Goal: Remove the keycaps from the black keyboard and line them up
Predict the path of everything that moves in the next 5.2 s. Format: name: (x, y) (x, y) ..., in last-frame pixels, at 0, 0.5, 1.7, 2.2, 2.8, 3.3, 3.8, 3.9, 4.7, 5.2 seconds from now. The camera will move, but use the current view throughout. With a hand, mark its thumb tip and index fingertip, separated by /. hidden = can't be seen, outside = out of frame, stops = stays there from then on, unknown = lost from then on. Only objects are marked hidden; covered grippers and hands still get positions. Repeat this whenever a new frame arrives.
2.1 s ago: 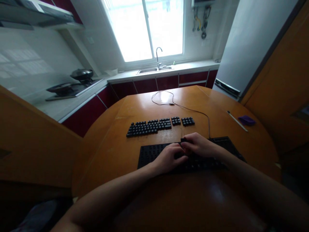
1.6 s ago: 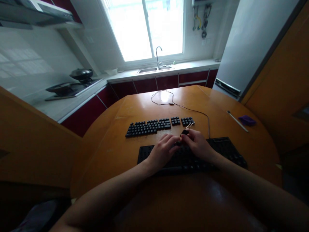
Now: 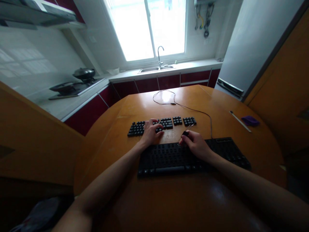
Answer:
wire keycap puller with black handle: (186, 133) (187, 132) (188, 131) (190, 129) (199, 131) (193, 151) (191, 149) (190, 148) (195, 135) (196, 132)
black keycap: hidden hidden hidden hidden hidden hidden hidden hidden (190, 143) (174, 130)
left hand: (162, 131)/(162, 129) (160, 131)/(161, 128) (152, 133)/(153, 124) (149, 131)/(149, 122) (164, 140)/(167, 140) (192, 168)/(189, 159) (193, 165)/(190, 161) (193, 164)/(190, 160) (188, 150)/(192, 144) (174, 132)/(174, 130)
right hand: (182, 136)/(181, 142) (182, 135)/(182, 141) (184, 133)/(184, 139) (185, 131)/(185, 137) (196, 138)/(195, 140) (194, 157)/(194, 161) (191, 155)/(190, 159) (189, 153)/(190, 157) (191, 138)/(192, 142) (192, 135)/(191, 139)

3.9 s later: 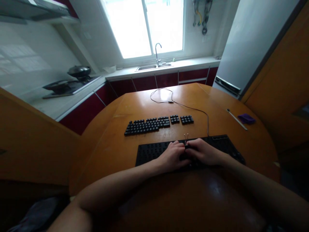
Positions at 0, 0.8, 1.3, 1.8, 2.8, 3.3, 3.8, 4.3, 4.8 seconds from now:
wire keycap puller with black handle: (187, 146) (192, 133) (193, 131) (194, 130) (197, 128) (205, 121) (205, 120) (199, 123) (199, 124)
black keycap: hidden (186, 142) (171, 129) (162, 129) stops
left hand: (190, 162)/(188, 158) (185, 148)/(189, 143) (172, 131)/(171, 129) (163, 132)/(162, 128) (161, 130)/(160, 125) (190, 152)/(192, 146) (203, 163)/(203, 156) (208, 160)/(203, 156) (198, 158)/(199, 156)
right hand: (186, 151)/(187, 156) (188, 137)/(189, 141) (188, 133)/(188, 137) (190, 132)/(190, 137) (192, 129)/(192, 135) (200, 124)/(201, 130) (200, 122)/(201, 127) (194, 126)/(196, 132) (195, 126)/(196, 132)

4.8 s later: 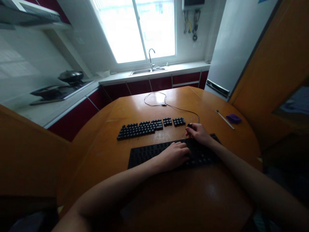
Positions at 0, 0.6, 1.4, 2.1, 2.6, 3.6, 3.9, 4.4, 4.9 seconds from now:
wire keycap puller with black handle: (190, 126) (190, 125) (190, 125) (190, 125) (190, 126) (194, 122) (203, 114) (209, 132) (203, 145)
black keycap: hidden (185, 150) (158, 132) (159, 132) (159, 131) hidden hidden (161, 130) (161, 130)
left hand: (189, 159)/(190, 157) (184, 157)/(185, 154) (160, 133)/(160, 130) (160, 132)/(159, 130) (160, 132)/(159, 129) (159, 128)/(155, 130) (157, 128)/(153, 132) (182, 155)/(185, 158) (199, 155)/(200, 152)
right hand: (185, 128)/(187, 133) (186, 127)/(187, 133) (185, 128)/(187, 134) (186, 128)/(187, 134) (185, 128)/(187, 134) (189, 123)/(191, 130) (198, 115)/(198, 120) (205, 135)/(206, 138) (203, 149)/(202, 151)

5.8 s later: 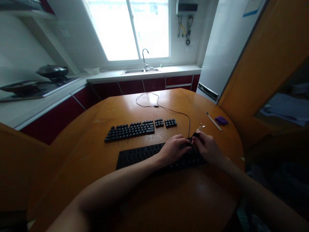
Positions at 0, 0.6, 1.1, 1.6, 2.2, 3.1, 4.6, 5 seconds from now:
wire keycap puller with black handle: (196, 135) (183, 126) (184, 126) (183, 126) (187, 122) (201, 133) (202, 148) (204, 147)
black keycap: hidden (178, 135) (169, 131) (161, 132) (161, 129) stops
left hand: (191, 148)/(191, 145) (178, 138)/(180, 136) (171, 132)/(170, 130) (163, 131)/(161, 129) (163, 127)/(161, 122) (179, 149)/(182, 145) (201, 160)/(198, 151) (201, 158)/(199, 152)
right hand: (193, 138)/(194, 142) (179, 129)/(181, 133) (180, 127)/(182, 132) (180, 127)/(181, 132) (183, 122)/(184, 128) (201, 141)/(198, 142) (204, 153)/(202, 154) (202, 151)/(200, 152)

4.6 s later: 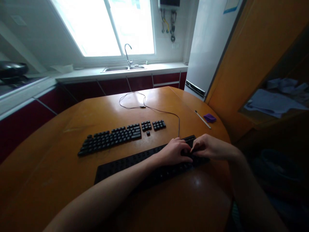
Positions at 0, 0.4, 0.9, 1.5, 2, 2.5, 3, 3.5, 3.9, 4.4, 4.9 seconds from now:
wire keycap puller with black handle: (194, 151) (196, 149) (195, 143) (191, 124) (174, 121) (173, 124) (177, 120) stops
black keycap: hidden hidden hidden (185, 136) (170, 132) (168, 135) (159, 133) stops
left hand: (194, 163)/(190, 154) (193, 162)/(191, 155) (194, 161)/(193, 155) (186, 137)/(187, 134) (169, 134)/(171, 132) (169, 137)/(170, 134) (160, 134)/(160, 132) (158, 135)/(155, 129) stops
right hand: (196, 157)/(193, 158) (194, 154)/(192, 155) (194, 146)/(195, 151) (187, 127)/(189, 130) (169, 123)/(171, 124) (169, 126)/(171, 128) (172, 122)/(174, 126) (174, 121)/(174, 124) stops

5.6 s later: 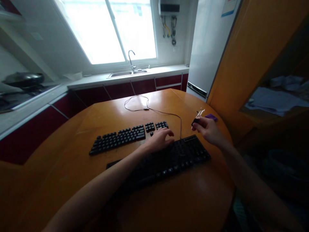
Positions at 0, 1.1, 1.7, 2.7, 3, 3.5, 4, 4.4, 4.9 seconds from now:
wire keycap puller with black handle: (196, 121) (200, 140) (191, 117) (186, 119) (186, 119) (185, 120) (185, 120) (185, 119) (204, 134)
black keycap: hidden hidden (185, 128) (164, 131) (162, 132) hidden hidden hidden hidden
left hand: (173, 140)/(174, 138) (200, 158)/(196, 152) (186, 130)/(185, 125) (165, 131)/(164, 129) (165, 134)/(163, 132) (164, 133)/(161, 126) (164, 132)/(160, 125) (164, 132)/(160, 125) (178, 143)/(180, 140)
right hand: (191, 124)/(192, 128) (198, 144)/(199, 148) (187, 120)/(188, 122) (183, 119)/(184, 124) (182, 121)/(182, 125) (182, 121)/(182, 125) (182, 121)/(182, 126) (182, 120)/(182, 126) (201, 137)/(202, 140)

